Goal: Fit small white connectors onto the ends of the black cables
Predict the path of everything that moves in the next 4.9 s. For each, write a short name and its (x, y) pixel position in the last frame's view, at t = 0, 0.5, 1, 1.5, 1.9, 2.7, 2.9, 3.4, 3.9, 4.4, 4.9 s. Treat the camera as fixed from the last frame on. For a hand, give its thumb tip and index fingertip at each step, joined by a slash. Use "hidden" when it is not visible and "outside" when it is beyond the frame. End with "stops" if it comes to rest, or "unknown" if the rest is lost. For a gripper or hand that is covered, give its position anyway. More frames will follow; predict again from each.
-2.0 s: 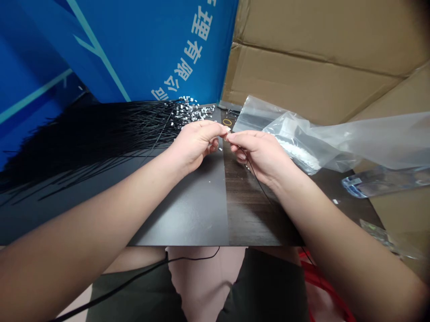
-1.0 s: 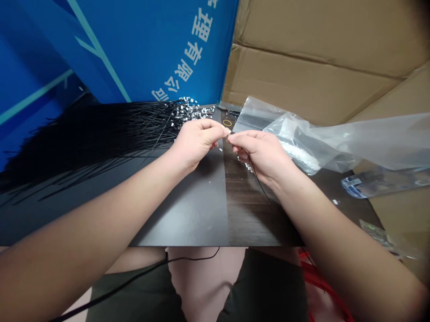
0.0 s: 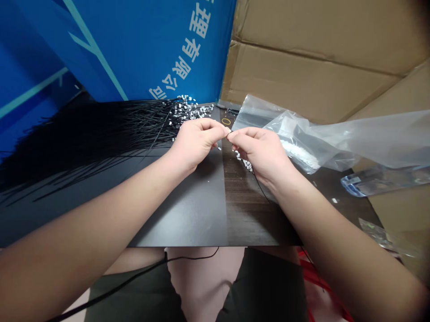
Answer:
thin black cable: (262, 191) (262, 191) (262, 193) (260, 194) (260, 207) (219, 202) (219, 202) (219, 203) (218, 202) (202, 202) (201, 202)
right hand: (229, 139)/(231, 144) (227, 139)/(228, 145) (228, 142)/(228, 145) (227, 141)/(228, 146) (231, 134)/(228, 128) (234, 130)/(230, 131) (234, 130)/(230, 131) (233, 131)/(228, 133) (231, 133)/(227, 134) stops

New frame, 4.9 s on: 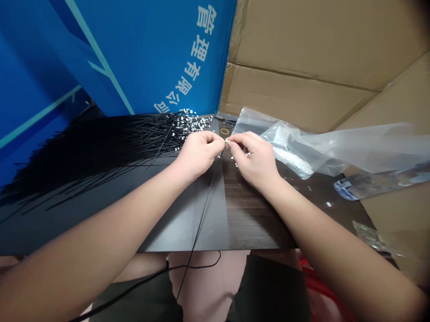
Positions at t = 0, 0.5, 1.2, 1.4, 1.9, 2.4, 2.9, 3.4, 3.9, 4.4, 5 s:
thin black cable: (204, 207) (198, 208) (190, 210) (190, 211) (190, 211) (191, 211) (191, 211) (190, 211) (195, 209) stops

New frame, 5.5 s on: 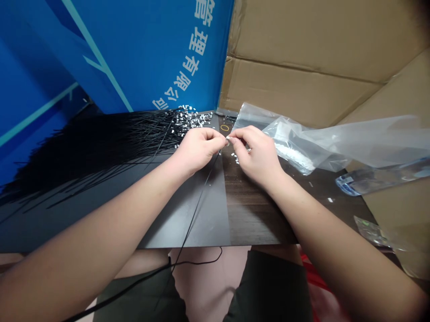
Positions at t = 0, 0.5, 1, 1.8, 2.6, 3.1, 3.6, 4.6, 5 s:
thin black cable: (197, 206) (205, 204) (208, 205) hidden hidden hidden hidden hidden hidden
thin black cable: hidden hidden hidden hidden hidden (235, 98) (237, 122) (241, 207) (227, 203)
left hand: (226, 144)/(224, 149) (227, 141)/(224, 147) (229, 139)/(227, 145) (178, 104)/(179, 97) (227, 155)/(228, 160) (217, 144)/(220, 147) (200, 112)/(201, 120) (243, 138)/(233, 148) (235, 134)/(225, 144)
right hand: (233, 140)/(229, 144) (234, 138)/(229, 142) (237, 136)/(229, 139) (252, 131)/(246, 135) (227, 126)/(227, 123) (239, 65)/(236, 67) unknown

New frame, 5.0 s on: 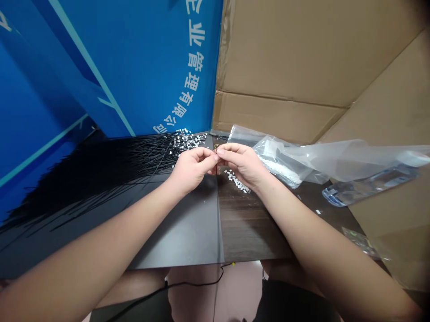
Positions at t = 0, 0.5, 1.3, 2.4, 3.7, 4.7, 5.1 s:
thin black cable: (220, 219) (215, 222) (214, 227) (214, 223) (216, 227) stops
left hand: (224, 156)/(217, 164) (217, 159)/(214, 162) (214, 169)/(213, 172) (210, 154)/(210, 160) (215, 158)/(210, 162) stops
right hand: (217, 151)/(218, 154) (218, 149)/(221, 152) (220, 148)/(223, 151) (214, 157)/(217, 161) stops

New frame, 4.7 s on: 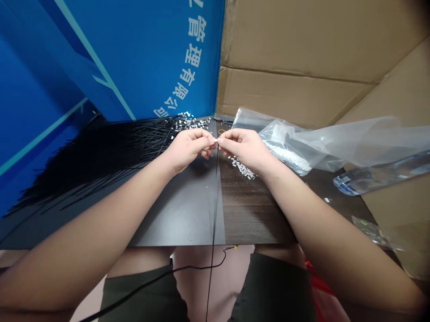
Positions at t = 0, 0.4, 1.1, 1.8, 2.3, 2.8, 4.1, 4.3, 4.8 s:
thin black cable: (215, 211) (215, 211) (215, 212) (241, 206) (254, 205) (260, 201) stops
left hand: (217, 143)/(213, 145) (215, 144)/(212, 145) (221, 143)/(214, 148) (214, 135)/(208, 140) (218, 143)/(211, 145) stops
right hand: (217, 141)/(220, 147) (217, 142)/(219, 146) (216, 142)/(221, 147) (214, 146)/(217, 148) (214, 148)/(215, 152) (215, 149)/(217, 154) stops

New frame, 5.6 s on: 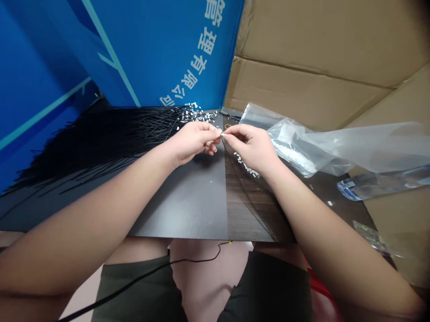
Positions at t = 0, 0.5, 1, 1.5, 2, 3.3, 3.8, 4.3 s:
thin black cable: (251, 204) (220, 209) (210, 206) (200, 203) (193, 204) stops
right hand: (226, 138)/(222, 140) (230, 133)/(228, 135) (226, 134)/(227, 137) (227, 133)/(227, 136) (226, 132)/(226, 136) (227, 129)/(227, 133) stops

